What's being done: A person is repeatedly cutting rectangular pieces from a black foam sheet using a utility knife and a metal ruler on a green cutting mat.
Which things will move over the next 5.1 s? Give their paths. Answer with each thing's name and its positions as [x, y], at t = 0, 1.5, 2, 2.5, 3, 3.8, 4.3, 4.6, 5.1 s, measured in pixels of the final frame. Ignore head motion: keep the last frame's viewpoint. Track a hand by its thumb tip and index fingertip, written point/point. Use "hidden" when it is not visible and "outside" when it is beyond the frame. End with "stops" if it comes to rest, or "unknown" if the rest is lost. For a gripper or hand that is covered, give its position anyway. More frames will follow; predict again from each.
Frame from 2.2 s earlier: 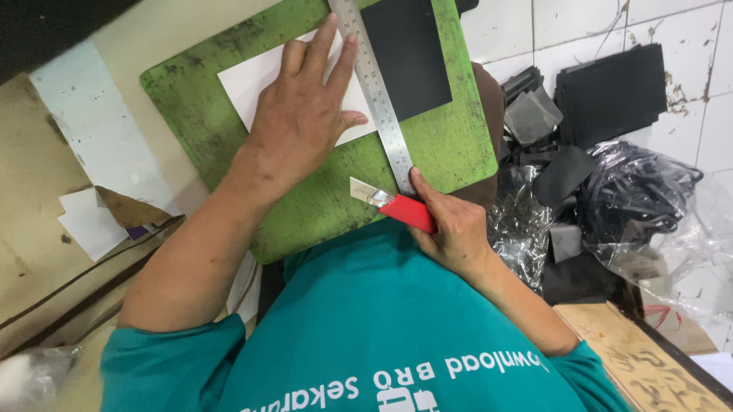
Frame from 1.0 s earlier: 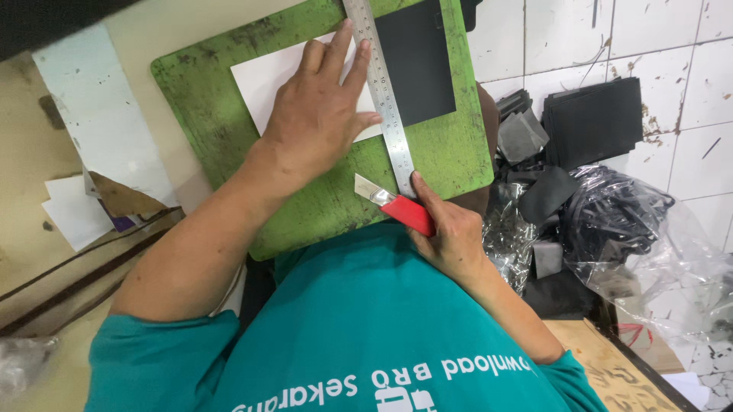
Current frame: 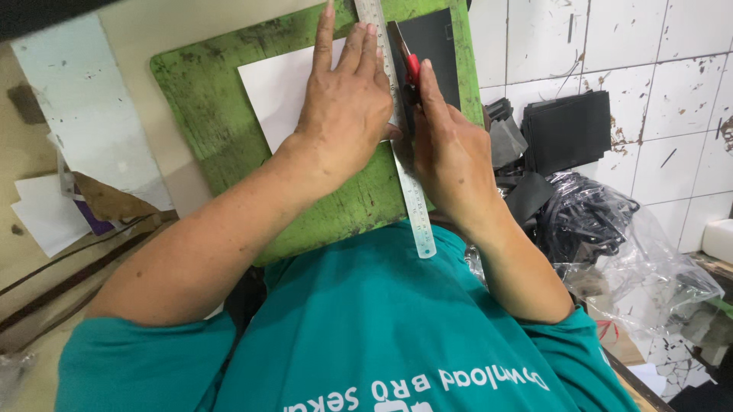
red utility knife: [411, 66] [404, 67] [432, 188] [414, 77] [413, 105] [404, 51] [437, 192] [454, 107] [412, 82]
right hand: [407, 135]/[431, 67] [397, 138]/[416, 63] [447, 250]/[443, 199] [418, 140]/[432, 80] [428, 170]/[420, 107] [394, 136]/[418, 47] [449, 249]/[445, 198] [464, 172]/[468, 107] [410, 158]/[418, 84]

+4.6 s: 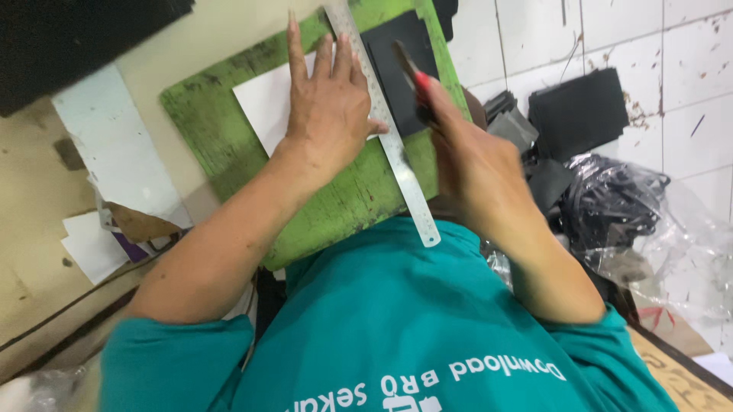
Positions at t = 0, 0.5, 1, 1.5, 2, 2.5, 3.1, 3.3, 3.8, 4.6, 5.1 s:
red utility knife: [421, 87] [386, 74] [441, 31] [442, 92] hidden hidden hidden hidden [448, 214] [440, 83] [398, 59]
metal ruler: [385, 124] [385, 128] [387, 133] [361, 148] [361, 148] [361, 148] [361, 148] [361, 148] [389, 121] [424, 116] [427, 120]
white card template: [300, 108] [304, 105] [303, 104] [293, 121] [293, 121] [293, 121] [293, 121] [293, 121] [312, 117] [263, 194] [281, 199]
small black foam piece: [401, 71] [401, 71] [403, 82] [361, 171] [141, 313] [210, 268] hidden hidden hidden hidden hidden
left hand: [391, 134]/[357, 62] [390, 131]/[357, 61] [393, 139]/[358, 71] [362, 172]/[347, 138] [164, 292]/[160, 289] [224, 258]/[225, 258] [151, 261]/[135, 261] [107, 275]/[80, 276] [313, 155]/[254, 82] [213, 191]/[206, 178] [258, 110]/[212, 85]
right hand: [444, 147]/[433, 84] [396, 146]/[391, 75] [422, 93]/[433, 78] [407, 156]/[424, 140] [517, 154]/[508, 153] [499, 159]/[503, 152] [467, 214]/[489, 196] [469, 219]/[498, 201] [426, 227]/[444, 219] [445, 125]/[457, 80] [410, 105]/[419, 64]

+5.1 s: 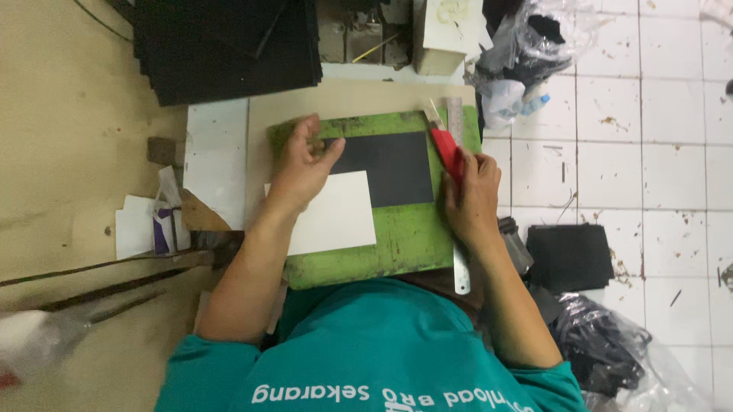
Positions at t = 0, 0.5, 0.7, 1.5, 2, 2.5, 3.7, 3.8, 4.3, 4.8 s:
white card template: [324, 214] [324, 214] [324, 214] [324, 214] [324, 214] [324, 214] [301, 225] [305, 222] [364, 181] [357, 181]
black foam rectangle: [380, 167] [414, 155] [468, 155] [547, 303] hidden hidden hidden hidden hidden hidden
long black foam sheet stack: hidden hidden hidden hidden hidden hidden hidden [177, 85] [150, 137] [306, 164]
left hand: [345, 149]/[318, 127] [381, 140]/[382, 132] [428, 154]/[421, 143] [387, 218]/[394, 192] [299, 195]/[301, 176] [218, 103]/[205, 94] unknown
right hand: [447, 182]/[461, 156] [453, 184]/[471, 155] [492, 215]/[534, 165] [556, 313]/[566, 312] [543, 298]/[551, 298] [449, 235]/[467, 206] [323, 240]/[330, 180] [326, 238]/[334, 180] [403, 193]/[419, 181] [398, 167]/[415, 167]

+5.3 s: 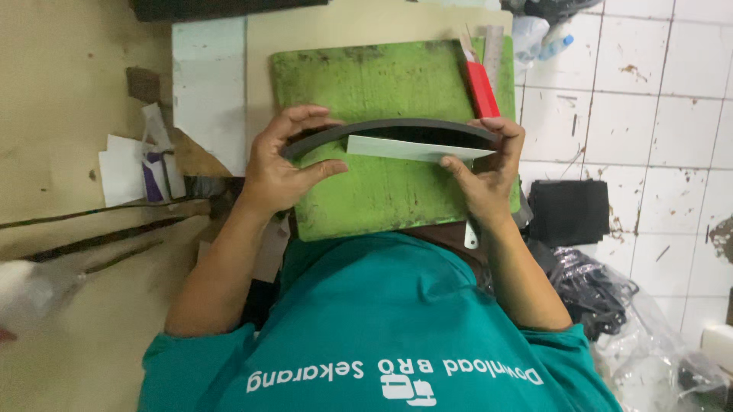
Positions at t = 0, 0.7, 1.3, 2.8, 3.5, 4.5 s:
white card template: [420, 149] [428, 165] [438, 166] [399, 157] [397, 133] [398, 129]
long black foam sheet stack: [389, 129] [403, 155] [425, 152] [396, 150] [393, 133] [390, 130]
left hand: [351, 173]/[329, 114] [371, 170]/[364, 154] [391, 177]/[384, 141] [348, 168]/[330, 165] [358, 143]/[312, 95] [355, 192]/[353, 121]
right hand: [443, 162]/[492, 130] [448, 177]/[474, 144] [461, 180]/[479, 151] [436, 171]/[448, 150] [438, 142]/[471, 93] [442, 144]/[455, 115]

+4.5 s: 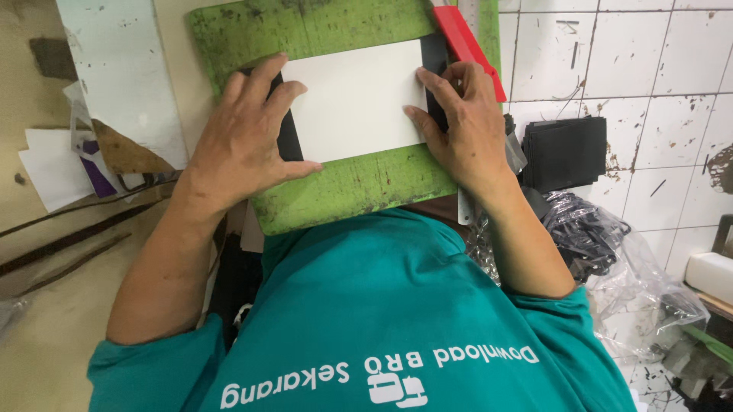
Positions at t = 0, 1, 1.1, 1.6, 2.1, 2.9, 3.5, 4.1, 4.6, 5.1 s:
red utility knife: [464, 44] [461, 44] [459, 40] [499, 38] [477, 49] [475, 58] [478, 59] [473, 47] stops
white card template: [356, 101] [368, 101] [370, 100] [369, 101] [372, 102] [371, 97] [370, 97] [370, 99] stops
left hand: [316, 179]/[299, 97] [328, 177]/[320, 98] [328, 178]/[321, 97] [330, 177]/[322, 96] [330, 178]/[324, 95] [328, 176]/[325, 91] [325, 175]/[322, 91] [326, 175]/[322, 94] [326, 178]/[319, 98] [315, 142]/[307, 80]
right hand: [411, 115]/[424, 77] [460, 83]/[474, 52] [461, 76]/[481, 38] [471, 74]/[509, 41] [434, 93]/[492, 39] [434, 90]/[487, 45] [434, 90]/[488, 36] [435, 93]/[488, 34] [434, 96]/[484, 35] [436, 97]/[484, 39]

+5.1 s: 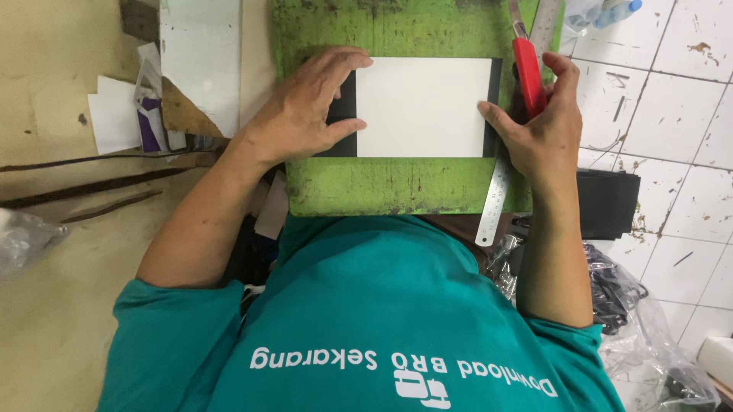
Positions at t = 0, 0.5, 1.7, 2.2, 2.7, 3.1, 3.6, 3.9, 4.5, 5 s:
red utility knife: [527, 71] [529, 71] [513, 210] [464, 229] stops
metal ruler: [515, 124] [515, 124] [532, 128] [490, 111] [491, 111] [492, 111] [493, 112] [492, 116] stops
left hand: [362, 133]/[370, 74] [463, 126]/[463, 99] [475, 114]/[472, 89] [467, 102]/[486, 69] stops
right hand: [486, 113]/[544, 66] [485, 111]/[549, 63] [484, 221]/[520, 203] [450, 234]/[476, 208] [451, 231]/[473, 210] [451, 229]/[480, 200] [452, 228]/[477, 205] [450, 232]/[476, 204] [451, 231]/[477, 201] [453, 230]/[479, 198]

